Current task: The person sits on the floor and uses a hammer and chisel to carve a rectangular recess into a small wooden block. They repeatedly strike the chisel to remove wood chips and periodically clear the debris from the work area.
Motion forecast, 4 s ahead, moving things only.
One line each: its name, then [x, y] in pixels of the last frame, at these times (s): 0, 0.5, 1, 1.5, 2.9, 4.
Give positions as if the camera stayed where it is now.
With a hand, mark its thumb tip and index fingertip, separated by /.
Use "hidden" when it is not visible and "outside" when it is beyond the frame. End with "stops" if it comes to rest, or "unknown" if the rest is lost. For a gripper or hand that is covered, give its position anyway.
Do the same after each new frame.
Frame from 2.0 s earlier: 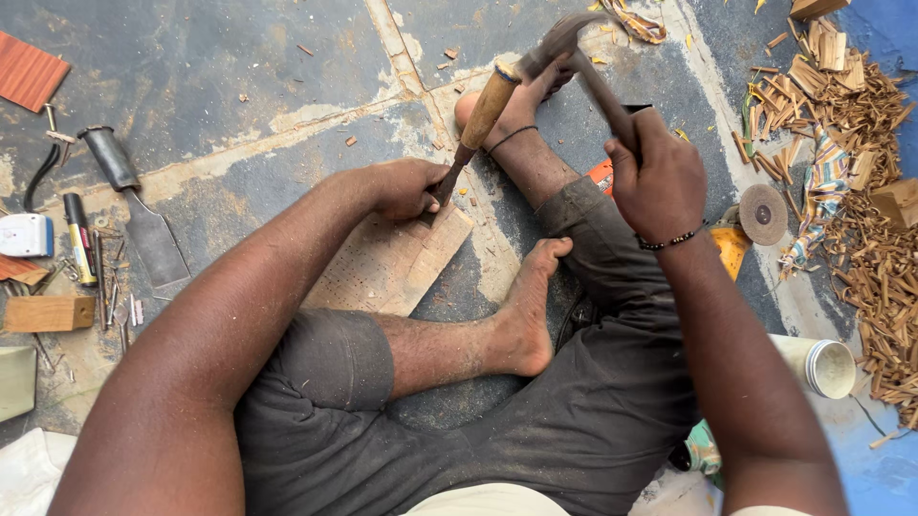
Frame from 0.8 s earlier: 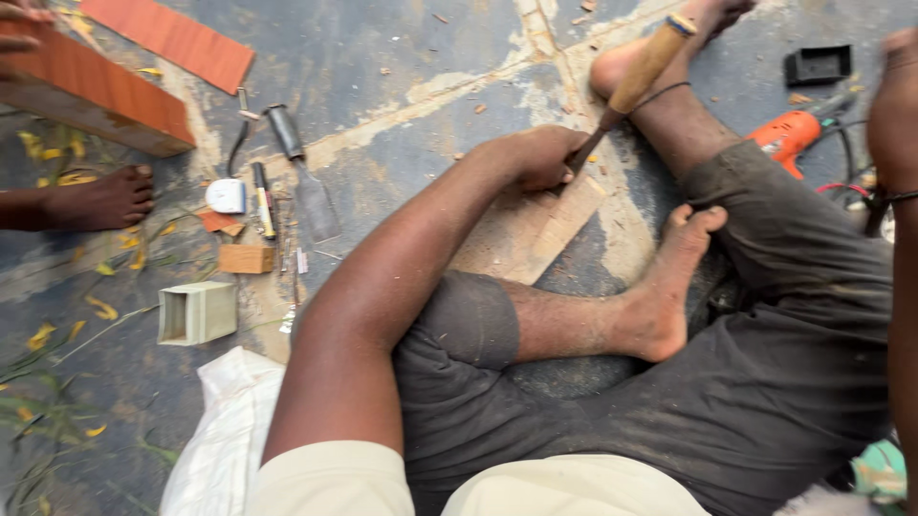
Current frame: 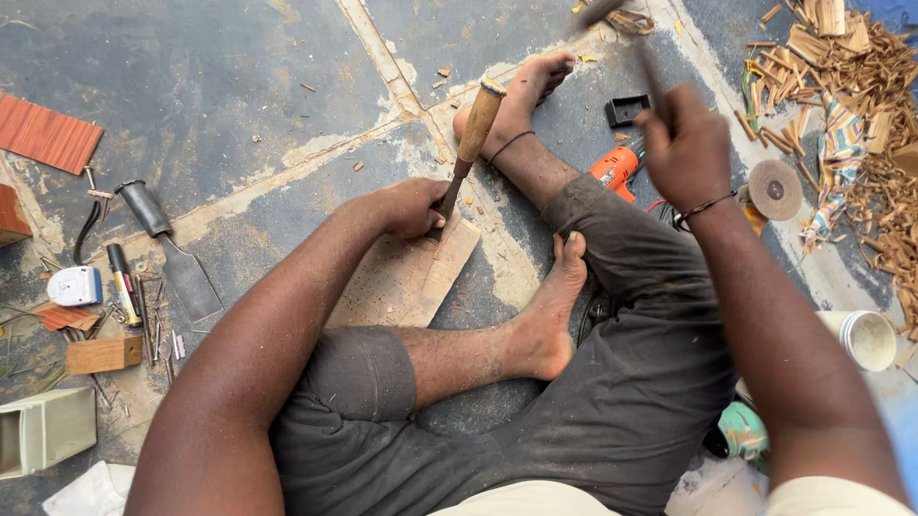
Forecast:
wooden-handled chisel: [468, 152] [470, 158] [463, 151] [460, 156] [473, 166] [410, 192]
metal claw hammer: [658, 100] [672, 96] [681, 123] [688, 88] [599, 148] [593, 183]
left hand: [440, 226]/[439, 215] [437, 230]/[438, 218] [438, 221]/[438, 206] [437, 227]/[439, 211] [449, 223]/[446, 213] [409, 223]/[422, 219]
right hand: [647, 114]/[666, 115] [651, 94]/[668, 94] [666, 103]/[682, 104] [668, 69]/[686, 65] [598, 169]/[611, 153] [581, 172]/[580, 174]

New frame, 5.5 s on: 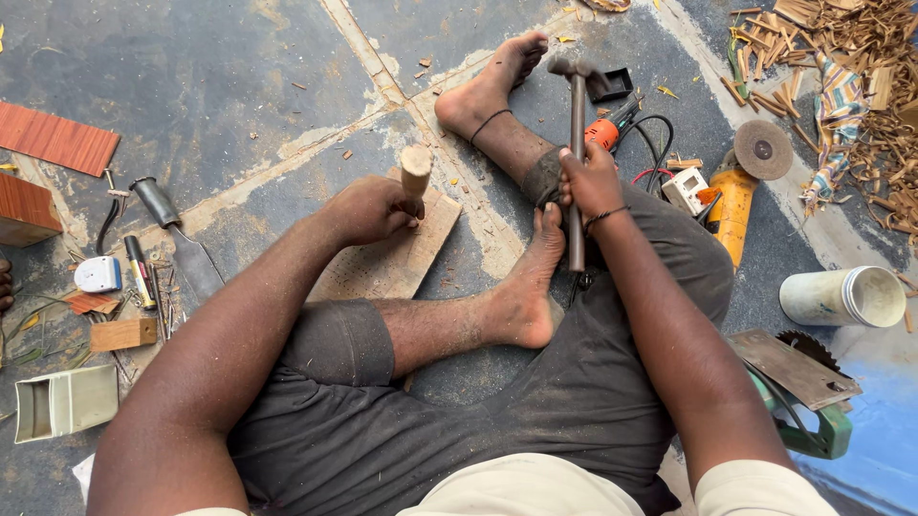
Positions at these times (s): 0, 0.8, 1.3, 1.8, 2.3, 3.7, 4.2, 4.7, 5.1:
wooden-handled chisel: [413, 186] [419, 189] [419, 178] [382, 151] [393, 175] [396, 145] [405, 146] [404, 145] [414, 152]
metal claw hammer: [577, 161] [649, 80] [619, 105] [504, 262] [495, 263] [507, 246] [495, 259] stops
left hand: [409, 221]/[415, 217] [414, 218]/[419, 216] [414, 214]/[419, 208] [399, 202]/[400, 197] [396, 215]/[401, 212] [390, 191]/[390, 178] [400, 203]/[398, 199] [402, 200]/[400, 194] [403, 194]/[403, 193]
right hand: [561, 151]/[565, 154] [613, 94]/[617, 110] [599, 132]/[617, 128] [481, 255]/[492, 264] [474, 264]/[483, 268] [487, 239]/[494, 246] [474, 250]/[483, 251] stops

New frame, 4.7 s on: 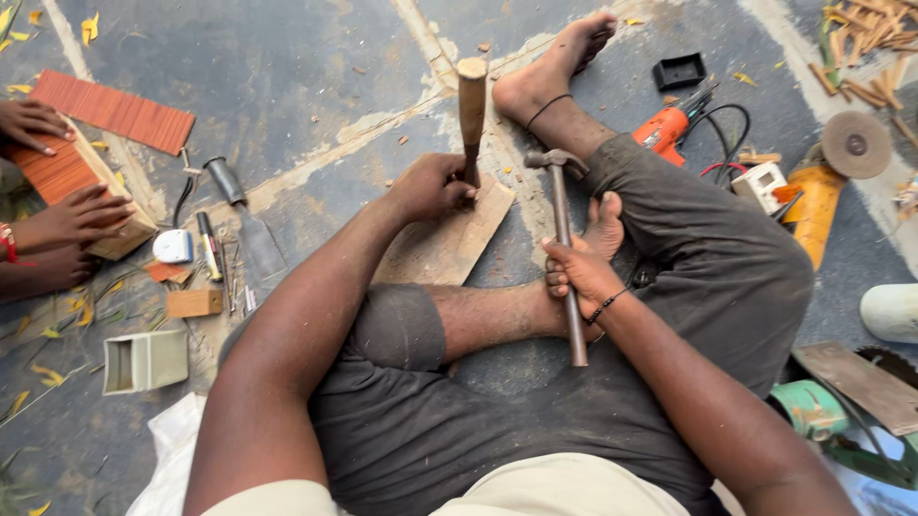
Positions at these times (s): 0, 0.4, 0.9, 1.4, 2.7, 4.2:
wooden-handled chisel: [470, 132] [482, 139] [502, 124] [494, 125] [474, 134] [476, 140]
metal claw hammer: [565, 252] [564, 255] [645, 173] [649, 98] [592, 224] [582, 231]
left hand: [468, 189]/[465, 183] [469, 183]/[470, 182] [476, 189]/[476, 183] [475, 188]/[475, 183] [465, 174]/[463, 172] [463, 175]/[472, 157]
right hand: [544, 244]/[551, 243] [540, 243]/[547, 245] [612, 185]/[614, 178] [624, 98]/[634, 92] [577, 221]/[570, 218] [563, 213]/[566, 224]

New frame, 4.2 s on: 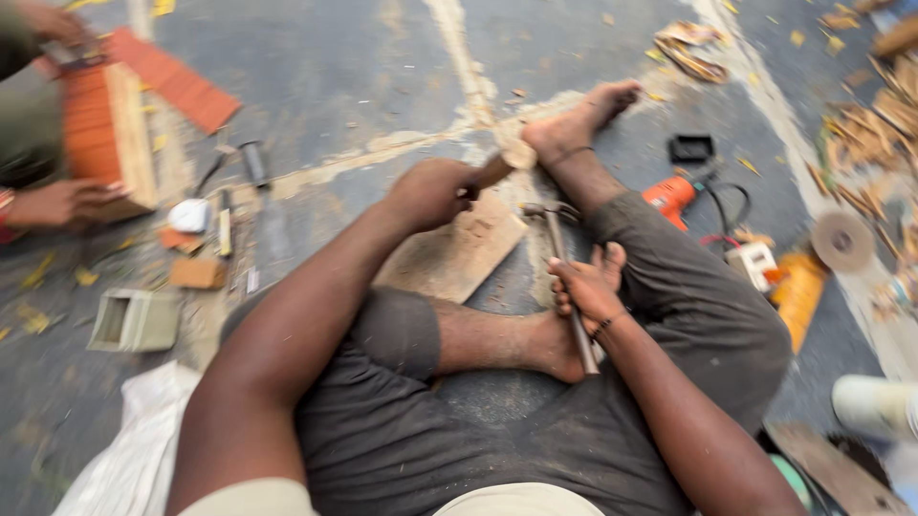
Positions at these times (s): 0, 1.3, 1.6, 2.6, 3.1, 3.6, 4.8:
wooden-handled chisel: [488, 175] [483, 186] [486, 180] [504, 171] [513, 170] [517, 215] [505, 173]
metal claw hammer: [568, 284] [557, 286] [564, 274] [593, 279] [573, 298] stops
left hand: [468, 204]/[481, 190] [485, 233]/[477, 219] [486, 229]/[478, 216] [473, 216]/[480, 216] [487, 227]/[485, 214] [480, 229]/[491, 223] [474, 218]/[494, 212]
right hand: [553, 262]/[554, 274] [538, 267]/[544, 277] [547, 266]/[550, 263] [584, 271]/[577, 268] [560, 290]/[554, 288] [554, 281]/[557, 283] [554, 282]/[555, 283]

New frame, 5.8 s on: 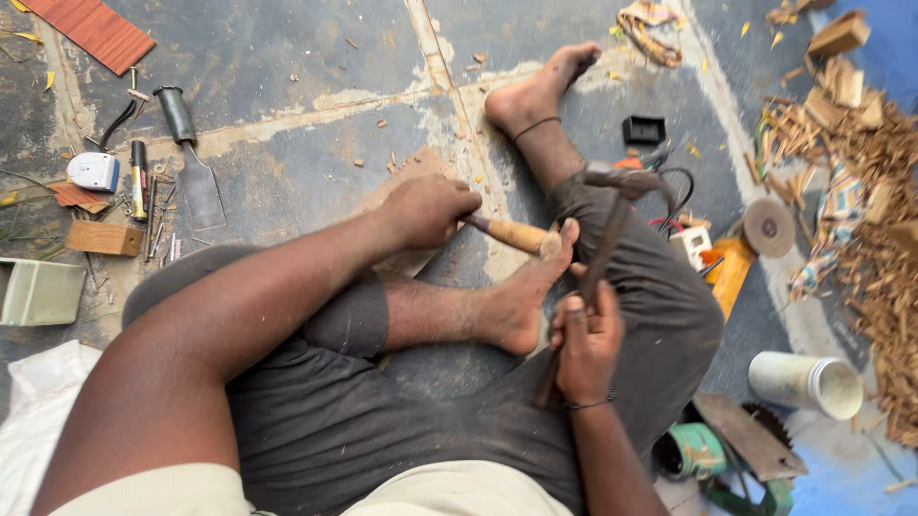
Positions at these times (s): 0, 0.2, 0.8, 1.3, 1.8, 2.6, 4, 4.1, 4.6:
wooden-handled chisel: [491, 228] [495, 278] [504, 290] [499, 272] [502, 251] [506, 249] [503, 245] stops
metal claw hammer: [590, 284] [573, 283] [577, 289] [591, 284] [624, 290] [588, 373] [591, 380] [576, 388] [560, 357]
left hand: [453, 224]/[466, 216] [472, 244]/[492, 235] [480, 255]/[482, 244] [489, 268]/[495, 230] [559, 283]/[566, 247] [570, 270]/[566, 247] [571, 272]/[553, 259] [570, 266]/[551, 258] [569, 262]/[550, 263]
right hand: [573, 294]/[576, 266] [574, 295]/[556, 269] [552, 289]/[563, 265] [571, 280]/[580, 266] [597, 301]/[611, 276] [562, 385]/[564, 356] [571, 391]/[576, 363] [562, 391]/[558, 364] [550, 367]/[550, 347]

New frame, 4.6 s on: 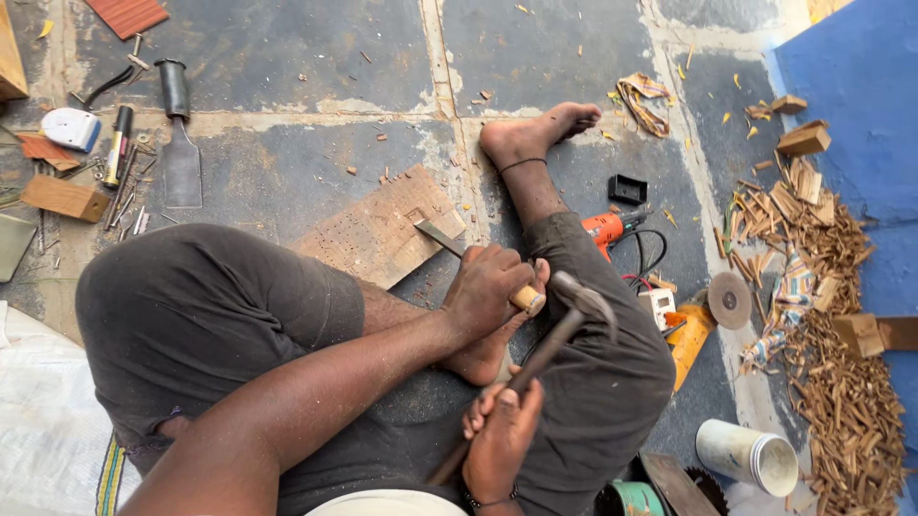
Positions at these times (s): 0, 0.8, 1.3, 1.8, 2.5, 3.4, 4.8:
wooden-handled chisel: [478, 265] [479, 264] [477, 260] [475, 259] [475, 256] [473, 257] [472, 246]
metal claw hammer: [521, 381] [513, 392] [525, 405] [505, 407] [502, 399] [503, 415] [492, 391]
left hand: [541, 290]/[525, 289] [544, 289]/[523, 286] [540, 291]/[519, 284] [537, 282]/[519, 282] [534, 279]/[516, 282] [531, 275]/[517, 276] [532, 275]/[515, 273]
right hand: [511, 390]/[512, 371] [505, 393]/[501, 379] [513, 409]/[506, 391] [483, 406]/[476, 393] [487, 403]/[483, 387] [478, 408]/[472, 394] [500, 386]/[493, 368]

